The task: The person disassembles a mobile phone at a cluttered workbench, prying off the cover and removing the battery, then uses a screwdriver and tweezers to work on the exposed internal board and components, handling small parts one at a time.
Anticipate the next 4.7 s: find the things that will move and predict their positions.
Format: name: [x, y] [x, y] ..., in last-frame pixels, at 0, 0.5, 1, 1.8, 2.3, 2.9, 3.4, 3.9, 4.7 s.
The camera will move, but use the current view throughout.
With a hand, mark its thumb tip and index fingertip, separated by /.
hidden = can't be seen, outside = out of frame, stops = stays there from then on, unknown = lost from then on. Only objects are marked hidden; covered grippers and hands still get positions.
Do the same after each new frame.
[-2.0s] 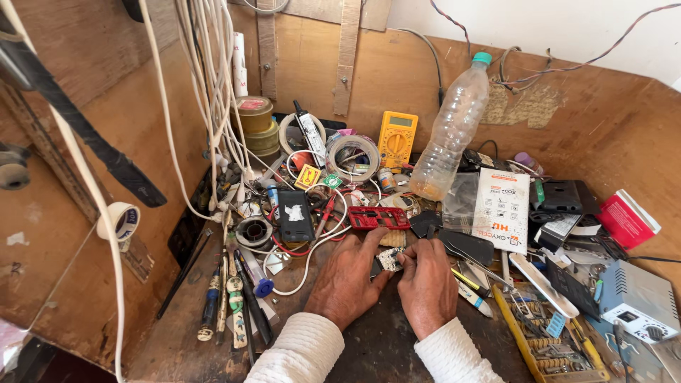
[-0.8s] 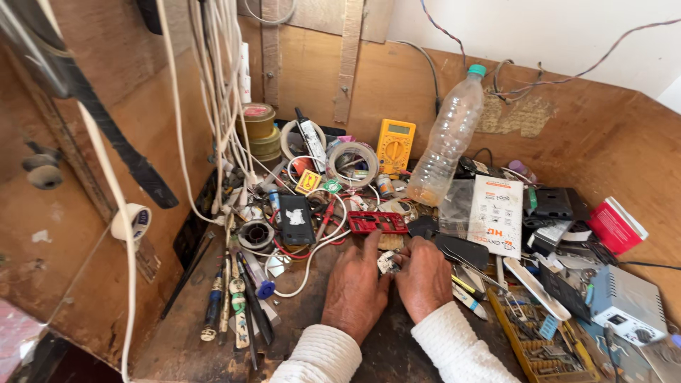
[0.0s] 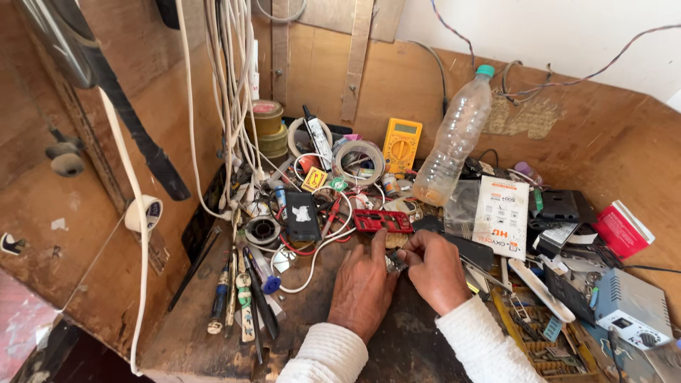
left hand: [392, 276]/[380, 227] [391, 275]/[378, 229] [390, 276]/[377, 229] [381, 276]/[375, 228] [382, 277]/[371, 227] [382, 278]/[368, 224] [379, 272]/[385, 259] [388, 274]/[381, 254] [386, 271]/[380, 260]
right hand: [402, 251]/[411, 252] [410, 255]/[411, 246] [413, 257]/[410, 251] [393, 267]/[397, 263] [394, 269]/[397, 266] [396, 272]/[398, 267] [395, 278]/[395, 267] [424, 301]/[431, 292] [414, 310]/[422, 301]

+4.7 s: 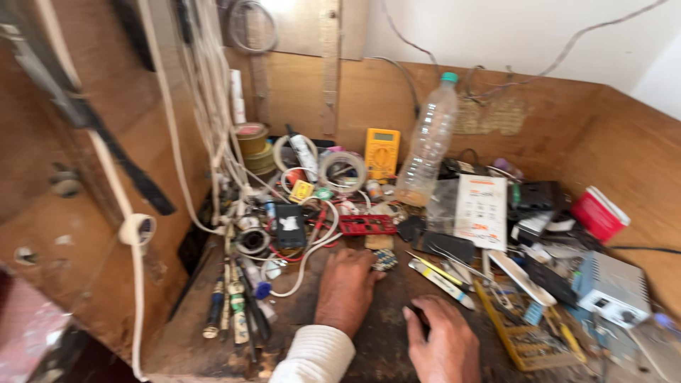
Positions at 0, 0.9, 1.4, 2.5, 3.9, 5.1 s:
worn white and green toothbrush: [237, 301] [237, 301] [232, 286] [468, 299] [458, 289] [402, 277]
right hand: [410, 310]/[417, 300] [239, 316]/[258, 310] [252, 317]/[263, 310] [470, 310]/[453, 316] [422, 320]/[462, 295] [402, 282]/[400, 263]

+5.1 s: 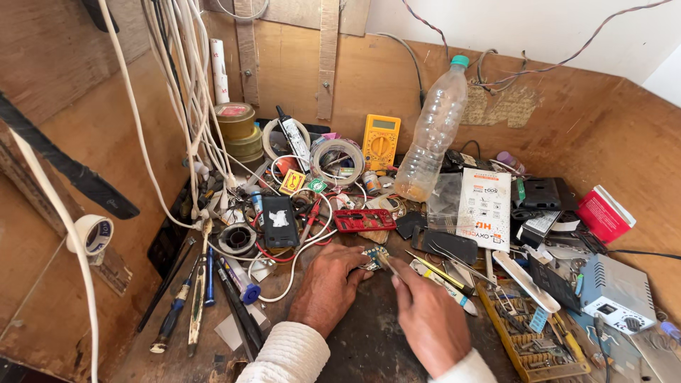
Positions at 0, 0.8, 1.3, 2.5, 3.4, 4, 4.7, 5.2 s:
worn white and green toothbrush: [399, 277] [397, 264] [394, 280] [390, 270] [385, 270] [391, 266] [387, 277] [417, 272]
right hand: [397, 280]/[395, 259] [395, 270]/[391, 254] [397, 283]/[391, 260] [391, 277]/[382, 257] [383, 276]/[374, 257] [391, 273]/[382, 255] [388, 287]/[380, 262] [419, 273]/[417, 253]

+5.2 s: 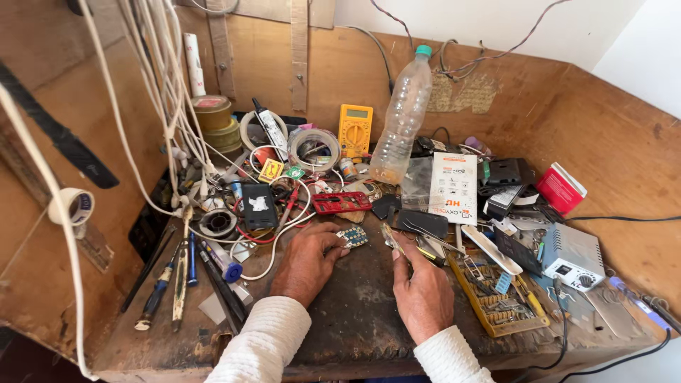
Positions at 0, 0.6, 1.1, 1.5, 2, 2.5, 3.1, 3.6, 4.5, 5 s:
right hand: [397, 253]/[395, 235] [394, 253]/[393, 236] [392, 251]/[389, 233] [393, 253]/[392, 235] [392, 249]/[389, 230] [391, 248]/[389, 231] [388, 255]/[385, 240] [389, 257]/[387, 239] [392, 256]/[392, 234] [383, 255]/[376, 232]

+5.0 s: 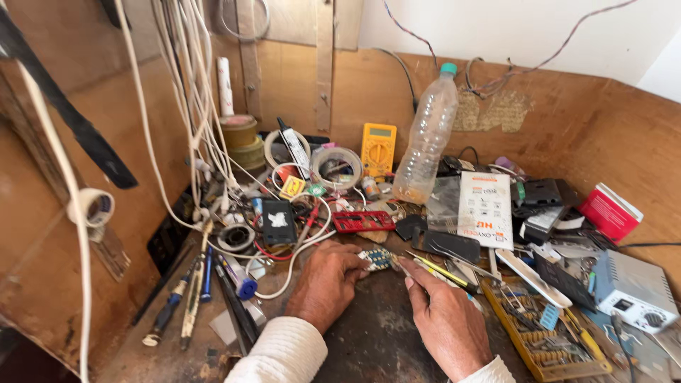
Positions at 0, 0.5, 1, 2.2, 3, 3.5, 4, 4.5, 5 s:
worn white and green toothbrush: [408, 278] [407, 268] [414, 270] [402, 273] [404, 273] [422, 267] [413, 273] [397, 267] [384, 267]
right hand: [408, 280]/[400, 256] [401, 270]/[395, 255] [412, 268]/[409, 248] [399, 280]/[391, 257] [401, 279]/[393, 259] [421, 272]/[423, 254] [409, 274]/[409, 249] [393, 272]/[384, 247] [389, 279]/[382, 263]

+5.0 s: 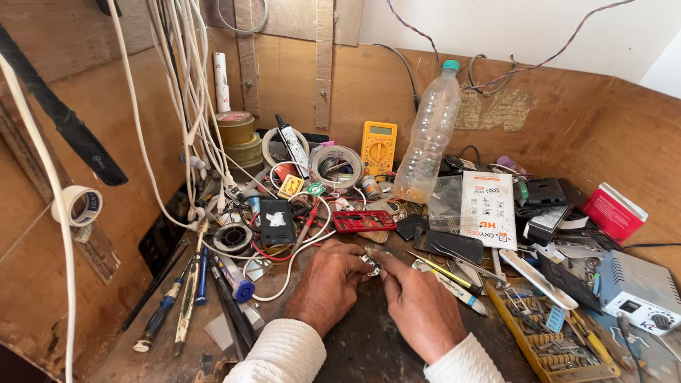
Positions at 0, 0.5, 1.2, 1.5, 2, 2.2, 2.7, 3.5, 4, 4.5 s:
worn white and green toothbrush: [384, 268] [387, 265] [389, 267] [396, 269] [436, 273] [434, 276] [426, 280] [392, 271] [420, 266] [415, 274]
right hand: [389, 280]/[382, 264] [391, 271]/[381, 251] [391, 271]/[384, 257] [398, 273]/[390, 254] [436, 274]/[435, 251] [432, 280]/[442, 262] [428, 284]/[431, 272] [393, 279]/[386, 255] [416, 268]/[410, 249] [410, 272]/[405, 248]

